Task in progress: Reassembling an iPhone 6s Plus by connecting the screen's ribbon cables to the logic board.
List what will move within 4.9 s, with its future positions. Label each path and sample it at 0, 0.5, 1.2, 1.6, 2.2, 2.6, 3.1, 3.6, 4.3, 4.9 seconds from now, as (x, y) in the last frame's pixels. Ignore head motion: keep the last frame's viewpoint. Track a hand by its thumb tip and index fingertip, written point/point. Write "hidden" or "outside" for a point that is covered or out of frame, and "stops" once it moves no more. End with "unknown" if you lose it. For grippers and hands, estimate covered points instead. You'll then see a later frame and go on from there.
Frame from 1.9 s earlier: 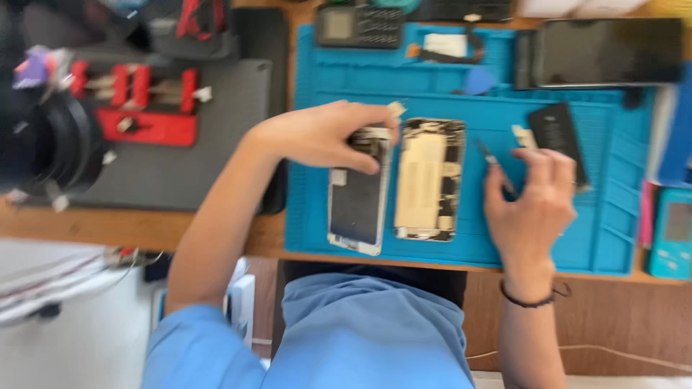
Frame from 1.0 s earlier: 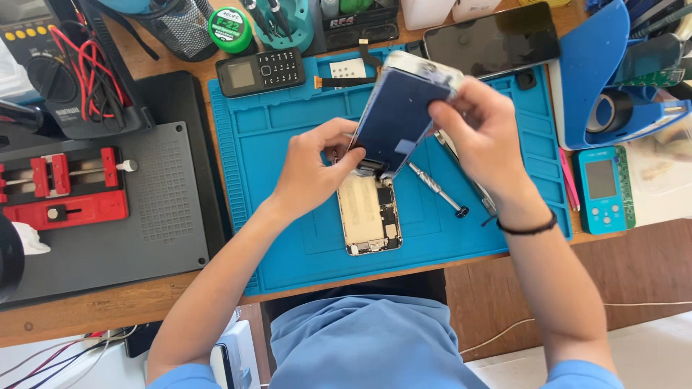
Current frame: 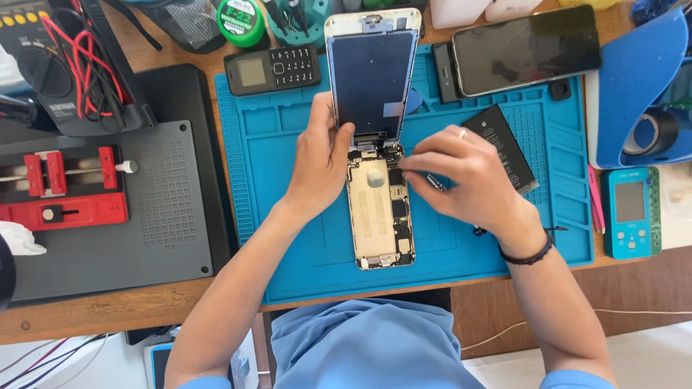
white iPhone screen assembly: (372, 78) (374, 77) (379, 82) (379, 82) (376, 82) (377, 84) (384, 89) (380, 82) (383, 82) (386, 83)
left hand: (345, 119)/(354, 106) (349, 121)/(356, 88) (379, 145)/(355, 83) (384, 147)/(354, 84) (386, 147)/(351, 85) (389, 149)/(347, 86) (389, 153)/(350, 91) (390, 150)/(347, 83) (390, 148)/(351, 83) (385, 148)/(352, 85)
right hand: (405, 168)/(402, 169) (403, 157)/(392, 147) (400, 159)/(392, 146) (410, 151)/(401, 136) (404, 154)/(401, 153) (399, 163)/(402, 160) (413, 160)/(403, 156) (409, 167)/(401, 167) (414, 162)/(403, 162) (408, 166)/(402, 163)

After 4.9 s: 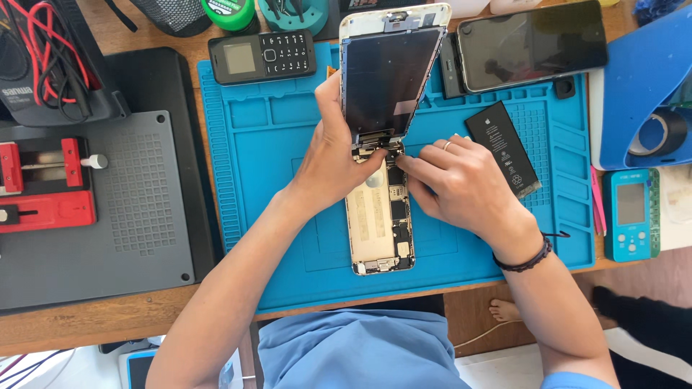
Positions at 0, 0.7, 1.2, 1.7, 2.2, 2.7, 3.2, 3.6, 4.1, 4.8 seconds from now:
right hand: (409, 166)/(403, 163) (404, 166)/(402, 162) (398, 174)/(398, 158) (407, 163)/(394, 165) (407, 160)/(397, 164) (408, 159)/(394, 165) (406, 163)/(391, 168) (412, 159)/(396, 158) (408, 163)/(395, 165) (405, 175)/(391, 165)

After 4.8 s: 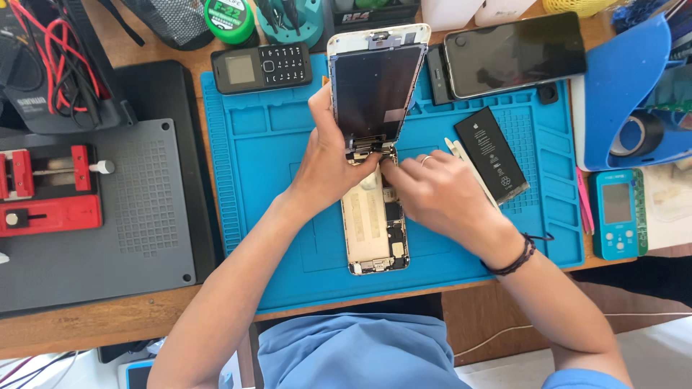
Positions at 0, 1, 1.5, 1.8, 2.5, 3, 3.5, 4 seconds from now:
silver precision screwdriver: hidden hidden hidden (450, 232) (413, 236) stops
right hand: (399, 176)/(386, 166) (400, 171)/(383, 171) (403, 171)/(387, 171) (408, 168)/(391, 167) (407, 170)/(394, 170) (410, 165)/(394, 166) (403, 170)/(387, 172) (399, 173)/(387, 175)

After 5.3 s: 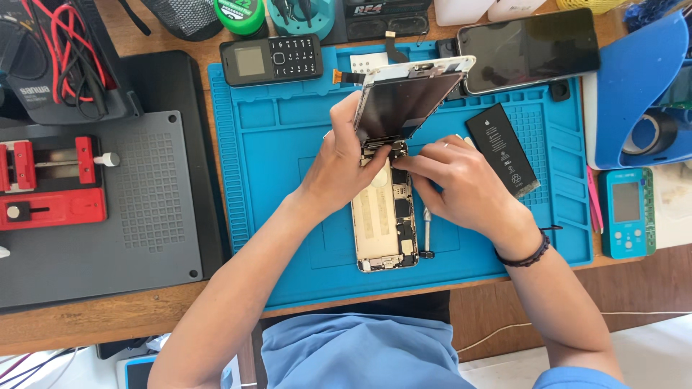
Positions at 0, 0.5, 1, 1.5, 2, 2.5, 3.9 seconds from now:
white iPhone screen assembly: (405, 99) (407, 102) (407, 105) (407, 107) (414, 205) (408, 215) (393, 209)
left hand: (387, 147)/(370, 99) (386, 143)/(369, 101) (387, 143)/(371, 104) (391, 145)/(377, 117) (387, 187)/(381, 182) (376, 199)/(396, 189) (336, 155)/(317, 139)
right hand: (412, 169)/(398, 167) (404, 178)/(395, 176) (408, 172)/(396, 173) (412, 171)/(398, 173) (453, 127)/(433, 130) (414, 138)/(401, 141) (404, 155)/(394, 138)

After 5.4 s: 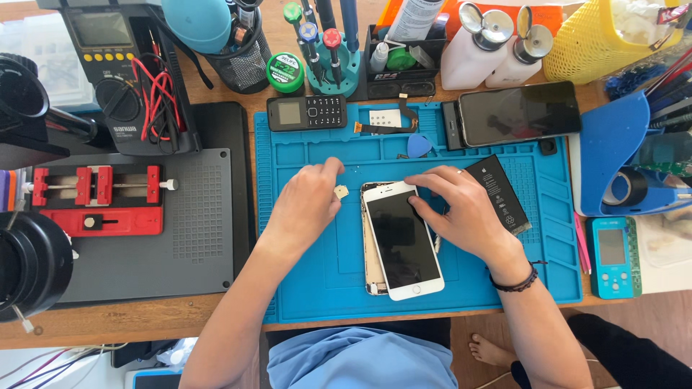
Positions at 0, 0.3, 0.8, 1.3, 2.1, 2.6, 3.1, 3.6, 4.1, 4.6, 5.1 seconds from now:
white iPhone screen assembly: (402, 241) (405, 244) (405, 244) (403, 238) (406, 234) (415, 180) (408, 163) (402, 149) (407, 160) stops
small metal connector cover plate: (341, 191) (345, 194) (406, 193) (438, 182) (434, 176) (426, 188) (410, 200) (422, 195) (411, 198) stops
left hand: (326, 195)/(336, 174) (330, 194)/(342, 176) (397, 209)/(400, 184) (415, 301)/(424, 239) (422, 287)/(407, 255) (419, 182)/(410, 166) (398, 172)/(377, 139) (386, 173)/(383, 161) (391, 184)/(381, 167) (397, 193)/(381, 166) (391, 189)/(380, 169)
right hand: (414, 196)/(406, 182) (418, 192)/(412, 178) (409, 200)/(410, 190) (437, 177)/(434, 170) (430, 182)/(430, 163) (424, 191)/(432, 182) (412, 203)/(415, 196) (423, 197)/(425, 193) (414, 198)/(416, 192) (411, 195)/(412, 189) (414, 195)/(414, 184)

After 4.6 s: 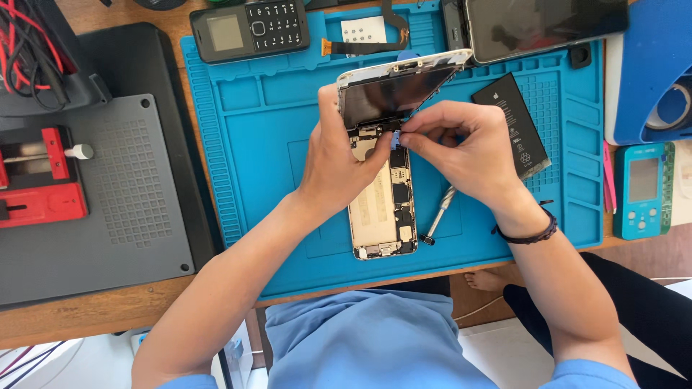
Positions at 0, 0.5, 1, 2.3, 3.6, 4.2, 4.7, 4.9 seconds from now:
white iPhone screen assembly: (396, 92) (393, 87) (392, 90) (389, 95) (386, 89) (379, 92) (380, 96) (381, 97)
left hand: (385, 135)/(360, 99) (377, 129)/(359, 103) (361, 131)/(358, 107) (394, 134)/(351, 102) (390, 134)/(352, 96) stops
right hand: (403, 136)/(404, 127) (407, 135)/(407, 120) (409, 145)/(411, 127) (408, 147)/(401, 140) (437, 178)/(432, 175) (399, 175)/(401, 147) stops

